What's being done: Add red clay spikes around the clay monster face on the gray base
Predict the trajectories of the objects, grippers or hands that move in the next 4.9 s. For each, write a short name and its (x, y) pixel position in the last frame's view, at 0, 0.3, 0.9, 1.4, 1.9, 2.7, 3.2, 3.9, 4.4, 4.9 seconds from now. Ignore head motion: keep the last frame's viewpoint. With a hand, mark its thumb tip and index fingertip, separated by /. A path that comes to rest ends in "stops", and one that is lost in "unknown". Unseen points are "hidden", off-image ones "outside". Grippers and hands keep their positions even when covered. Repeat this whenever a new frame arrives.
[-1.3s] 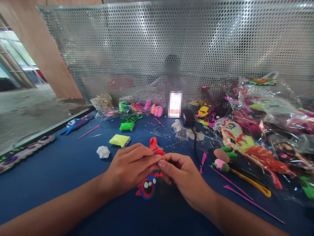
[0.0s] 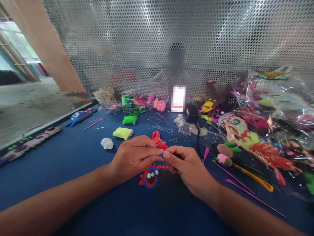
right hand: (163, 153)/(163, 162) (164, 152)/(165, 166) (163, 152)/(162, 160) (165, 150)/(166, 164) (165, 150)/(165, 160) (164, 151)/(164, 159) (164, 151)/(161, 155) (164, 150)/(162, 161) (164, 150)/(159, 154) (165, 149)/(158, 150)

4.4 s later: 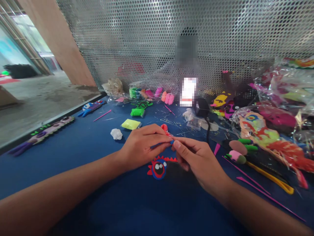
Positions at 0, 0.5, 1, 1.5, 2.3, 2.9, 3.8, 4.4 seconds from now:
small blue clay spike: (172, 142) (172, 144) (171, 146) (171, 148) (175, 149) (174, 150) (172, 152) (174, 150)
left hand: (169, 144)/(174, 142) (171, 150)/(178, 141) (168, 146)/(178, 140) (173, 151)/(177, 148) (173, 151)/(178, 147) (172, 151)/(177, 147) (174, 155)/(179, 149) (173, 152)/(178, 149)
right hand: (174, 142)/(168, 146) (175, 141)/(167, 142) (173, 146)/(172, 142) (171, 147)/(176, 142) (178, 149)/(183, 146) (174, 151)/(179, 147) (174, 151)/(185, 145) (176, 148)/(183, 143)

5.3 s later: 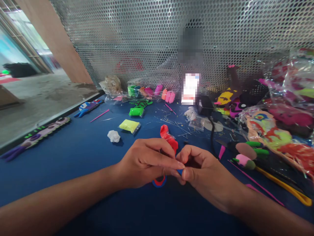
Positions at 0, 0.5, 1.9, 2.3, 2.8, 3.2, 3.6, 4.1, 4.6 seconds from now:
gray base with clay monster face: (170, 182) (170, 182) (170, 182) (170, 182) (170, 182) (170, 182) (170, 182) (173, 183) (176, 161)
small blue clay spike: (180, 172) (175, 161) (176, 162) hidden hidden hidden hidden hidden hidden
left hand: (177, 174)/(188, 170) (175, 165)/(181, 156) (173, 159)/(180, 160) (173, 157)/(173, 149) (176, 181)/(172, 158) (172, 173)/(172, 152) (167, 167)/(173, 152) (167, 186)/(175, 145) (172, 142)/(169, 130)
right hand: (179, 175)/(184, 165) (173, 163)/(173, 167) (175, 163)/(173, 163) (188, 142)/(186, 141) (183, 147)/(182, 146) (184, 153)/(181, 148) (183, 157)/(180, 152) (186, 159)/(183, 155) (189, 154)/(188, 152)

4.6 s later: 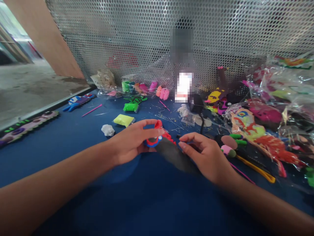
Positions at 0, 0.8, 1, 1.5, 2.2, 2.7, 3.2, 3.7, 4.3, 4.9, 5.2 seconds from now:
gray base with clay monster face: (169, 149) (176, 151) (167, 144) (168, 145) (167, 146) (167, 148) (167, 146) (167, 142) stops
small blue clay spike: hidden (184, 142) (181, 143) (178, 146) (177, 150) (177, 152) (177, 151) (178, 148) (178, 145) (178, 146) (179, 147)
left hand: (166, 132)/(163, 123) (170, 142)/(164, 122) (164, 136)/(157, 120) (169, 144)/(156, 118) (168, 144)/(155, 117) (170, 146)/(157, 117) (171, 147)/(155, 114) (173, 148)/(150, 110) (174, 147)/(150, 110) stops
right hand: (180, 144)/(179, 143) (186, 139)/(185, 136) (185, 142)/(184, 139) (180, 145)/(180, 144) (180, 148)/(185, 142) (179, 150)/(185, 143) (178, 151)/(183, 144) (178, 147)/(183, 139) (181, 145)/(184, 140) (179, 148)/(182, 140) (178, 149)/(179, 145)

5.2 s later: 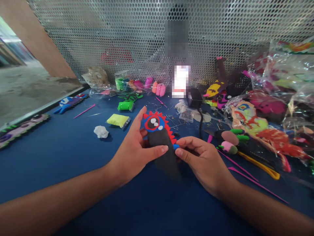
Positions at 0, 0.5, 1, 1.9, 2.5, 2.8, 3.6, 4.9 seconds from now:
gray base with clay monster face: (162, 143) (164, 154) (162, 150) (162, 145) (165, 154) (160, 165) stops
small blue clay spike: (176, 147) (177, 153) (177, 153) (176, 147) (176, 144) (170, 153) stops
left hand: (168, 147)/(145, 110) (169, 152)/(155, 116) (168, 152)/(153, 113) (170, 149)/(146, 109) (159, 138)/(157, 122) (152, 140)/(151, 130) (140, 144)/(139, 138) (151, 133)/(146, 139)
right hand: (174, 150)/(175, 146) (176, 158)/(176, 152) (180, 155)/(179, 151) (176, 146)/(174, 154) (183, 152)/(180, 140) (181, 161)/(174, 151) (183, 148)/(178, 142) (185, 146)/(182, 141)

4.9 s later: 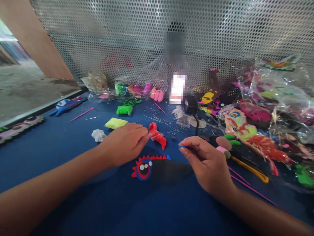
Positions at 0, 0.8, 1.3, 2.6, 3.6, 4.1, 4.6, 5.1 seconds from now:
small blue clay piece: (182, 148) (176, 160) (172, 170) (170, 166) (172, 160) (172, 160) (172, 162) (172, 164)
left hand: (150, 137)/(145, 143) (164, 160)/(174, 149) (171, 168)/(176, 169) (167, 167)/(173, 165) (169, 161)/(172, 161) (169, 161)/(174, 159) (170, 164)/(171, 163) (170, 167)/(172, 163)
right hand: (183, 150)/(180, 146) (177, 156)/(175, 157) (170, 170)/(175, 164) (171, 168)/(175, 159) (172, 161)/(175, 154) (175, 158)/(170, 163) (172, 165)/(165, 163) (171, 163)/(165, 170)

